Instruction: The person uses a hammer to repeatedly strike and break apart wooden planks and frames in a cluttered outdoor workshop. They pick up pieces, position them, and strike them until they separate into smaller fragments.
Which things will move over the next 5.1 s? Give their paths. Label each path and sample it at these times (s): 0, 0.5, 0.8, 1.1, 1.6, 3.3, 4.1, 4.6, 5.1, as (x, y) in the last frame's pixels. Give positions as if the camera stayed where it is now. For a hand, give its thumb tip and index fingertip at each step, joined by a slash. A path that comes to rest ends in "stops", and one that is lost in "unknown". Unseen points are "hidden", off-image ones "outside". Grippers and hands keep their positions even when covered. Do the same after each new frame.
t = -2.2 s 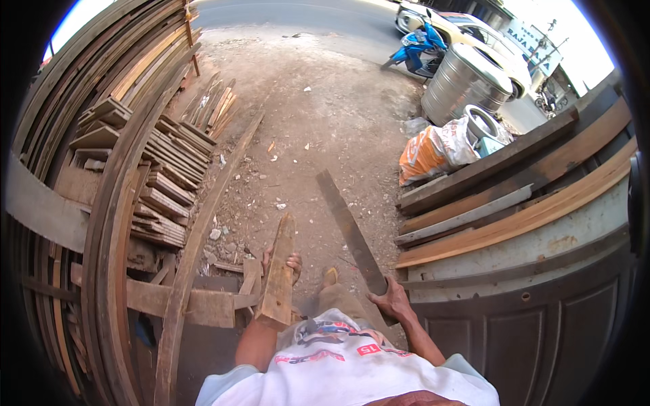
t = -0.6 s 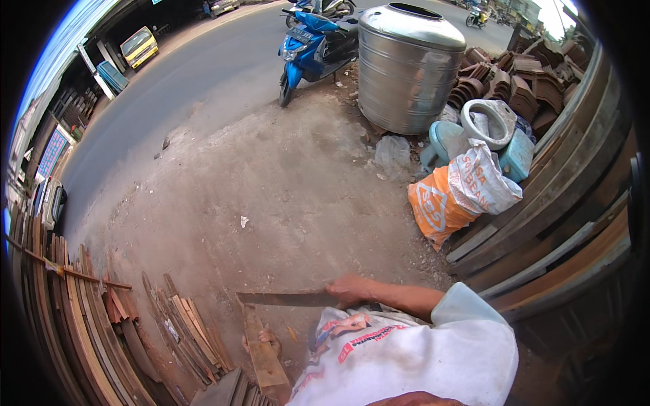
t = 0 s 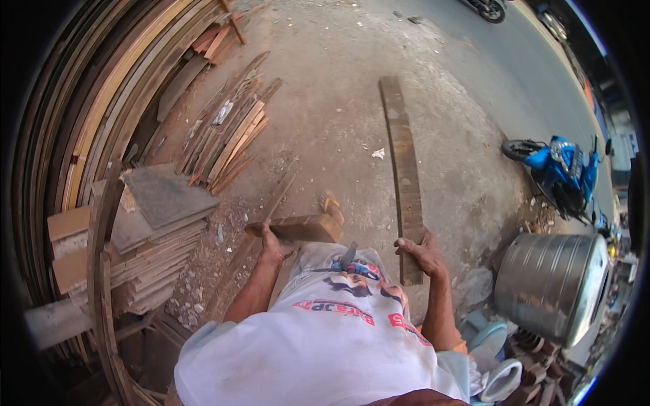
short thick wooden block: (295, 229) (299, 189) (296, 181) (298, 177) (289, 168) (236, 151) stops
short dark flat plank: (403, 178) (417, 141) (366, 109) (328, 97) (274, 94) (272, 89) (232, 107) stops
left hand: (269, 218)/(284, 218) (254, 149)/(267, 148) (248, 138)/(260, 134) (247, 133)/(257, 129) (219, 135)/(230, 134) (235, 74)/(241, 80) (265, 108)/(270, 114) (285, 109)/(291, 116) (299, 145)/(306, 151)
right hand: (399, 241)/(404, 235) (412, 134)/(409, 141) (375, 90)/(372, 87) (341, 66)/(332, 63) (270, 50)/(259, 53) (280, 34)/(274, 31) (256, 47)/(250, 46) (304, 50)/(307, 49) (283, 59)/(286, 58)

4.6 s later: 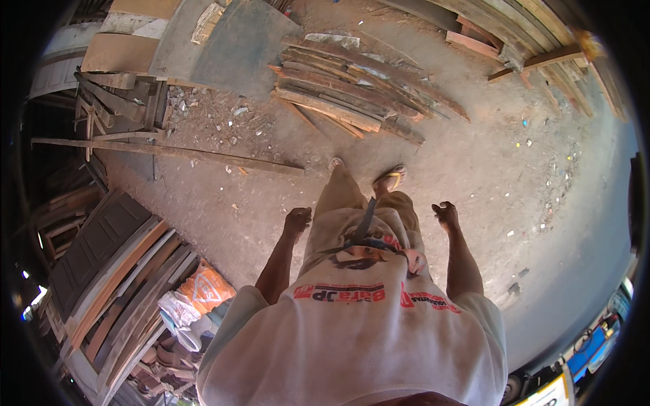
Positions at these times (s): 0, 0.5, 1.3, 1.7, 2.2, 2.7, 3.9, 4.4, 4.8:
left hand: (310, 208)/(309, 211) (272, 227)/(276, 226) (287, 259)/(292, 262) (251, 225)/(254, 224) (272, 249)/(278, 251) (219, 260)/(227, 262) (183, 235)/(188, 234) (148, 221)/(148, 222) (138, 212)/(140, 212)
right hand: (431, 205)/(440, 204) (407, 186)/(418, 184) (343, 149)/(352, 146) (355, 160)/(361, 164) (286, 122)/(291, 123) (211, 171)/(217, 167) (157, 171)/(158, 169) (140, 174)/(145, 170) (155, 169)/(158, 166)

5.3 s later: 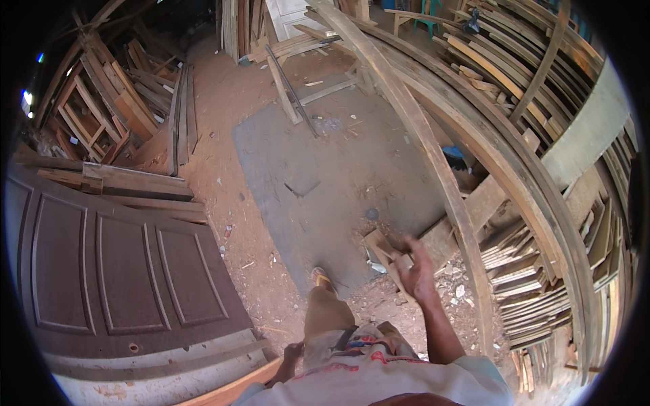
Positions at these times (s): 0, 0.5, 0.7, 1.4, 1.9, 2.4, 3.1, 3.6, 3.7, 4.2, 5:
long wooden beam with nails and washers: (432, 152) (432, 152) (432, 152) (402, 168) (379, 135) (393, 96) (358, 138) (349, 116) (349, 115) (348, 113) (329, 122)
left hand: (304, 347)/(303, 344) (271, 259)/(270, 263) (288, 194)/(284, 194) (355, 124)/(369, 137) (333, 76)/(342, 83) (313, 41)/(316, 46) (328, 77)/(317, 86) (321, 71)/(308, 75) (322, 72)/(307, 76) (321, 69)/(310, 76) (275, 87)/(278, 91)
right hand: (394, 257)/(405, 237) (423, 160)/(446, 139) (430, 162)/(450, 144) (418, 159)/(438, 155) (409, 128)/(440, 127) (395, 102)/(414, 98) (368, 141)/(386, 143) (347, 112)/(365, 116) (349, 114)/(367, 116) (345, 109)/(361, 115) (337, 112)/(353, 113)

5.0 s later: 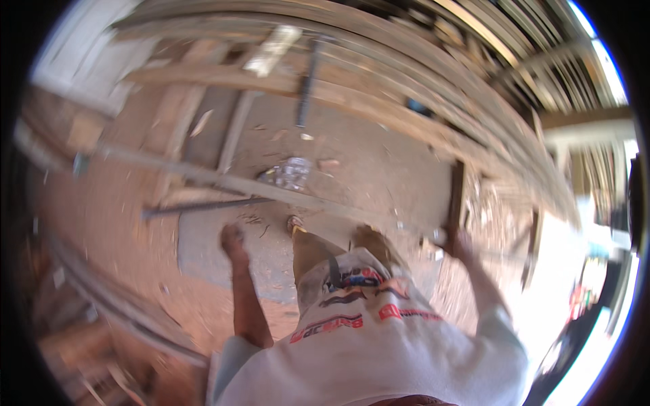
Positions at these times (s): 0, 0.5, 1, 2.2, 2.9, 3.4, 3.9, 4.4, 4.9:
long wooden beam with nails and washers: (366, 218) (367, 228) (365, 232) (370, 227) (357, 182) (357, 164) (357, 164) (357, 164) (314, 193)
ribbed steel crowbar: (208, 205) (192, 211) (207, 211) (215, 207) stops
left hand: (227, 228)/(228, 222) (178, 201)/(183, 202) (177, 202)/(186, 206) (190, 211)/(189, 207) (258, 327)/(260, 325) (255, 320)/(255, 317) (227, 312)/(228, 312) (211, 270)/(210, 266) (180, 156)/(175, 147)
right hand: (431, 244)/(442, 228) (431, 247)/(438, 236) (429, 248)/(438, 235) (432, 247)/(441, 235) (430, 231)/(439, 213) (401, 257)/(417, 245) (354, 320)/(357, 318) (323, 265)/(329, 260) (249, 241)/(252, 222)

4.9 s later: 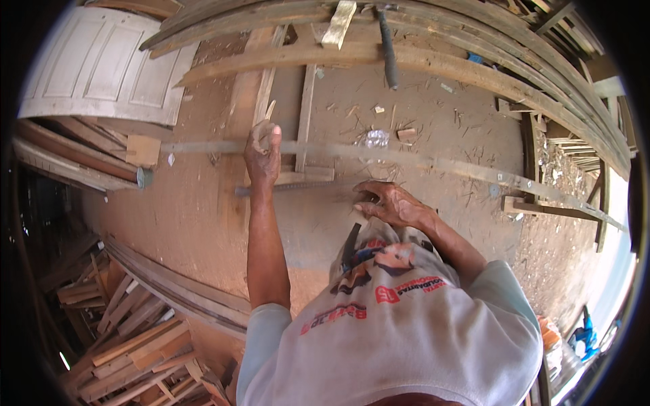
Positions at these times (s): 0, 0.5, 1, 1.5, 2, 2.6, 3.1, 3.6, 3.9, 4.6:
long wooden beam with nails and washers: (406, 159) (398, 168) (395, 167) (400, 159) (392, 147) (393, 147) (393, 141) (400, 141) (404, 144) (390, 140)
claw hammer with black handle: (388, 47) (387, 37) (423, 55) (391, 144) (373, 174) (338, 168) (230, 171) (375, 145) (342, 138) (255, 170)
left hand: (278, 132)/(267, 127) (291, 119)/(285, 122) (290, 119)/(286, 124) (295, 123)/(291, 125) (309, 129)/(300, 128) (298, 156)/(288, 135) (298, 155)/(289, 130) (299, 156)/(291, 129) (301, 156)/(292, 129) (300, 157)/(290, 135)
right hand: (363, 207)/(362, 188) (381, 63)/(398, 61) (426, 87)/(432, 75) (435, 198)/(442, 173) (431, 206)/(449, 184) (431, 141)/(413, 114) (246, 140)/(267, 131) (452, 85)/(441, 102) (404, 51)/(378, 63) (284, 128)/(295, 143)

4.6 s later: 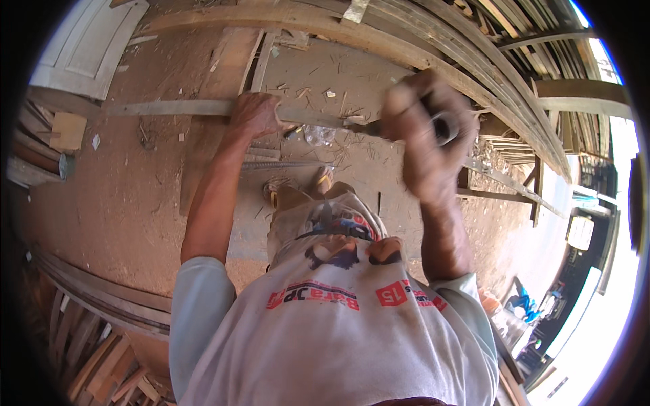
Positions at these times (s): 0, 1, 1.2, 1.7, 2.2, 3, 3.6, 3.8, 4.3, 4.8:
long wooden beam with nails and washers: (361, 124) (385, 139) (367, 133) (365, 138) (383, 141) (383, 141) (360, 133) (367, 138) (345, 138) (342, 136)
claw hammer with black handle: (391, 128) (444, 143) (445, 146) (435, 144) (470, 192) (461, 184) (406, 126) (448, 141) (431, 106) (451, 126)
left hand: (292, 129)/(280, 104) (298, 131)/(286, 104) (296, 133)/(283, 105) (296, 135)/(283, 110) (316, 142)/(317, 98) (325, 149)/(340, 108) (285, 132)/(275, 105) stops
right hand: (431, 95)/(422, 112) (502, 124)/(495, 127) (485, 138)/(480, 140) (500, 128)/(491, 136) (533, 213)/(526, 220) (517, 175)/(509, 185) (427, 67)/(429, 90) (517, 118)/(509, 133) (393, 74)/(408, 97) (442, 93)/(440, 109)

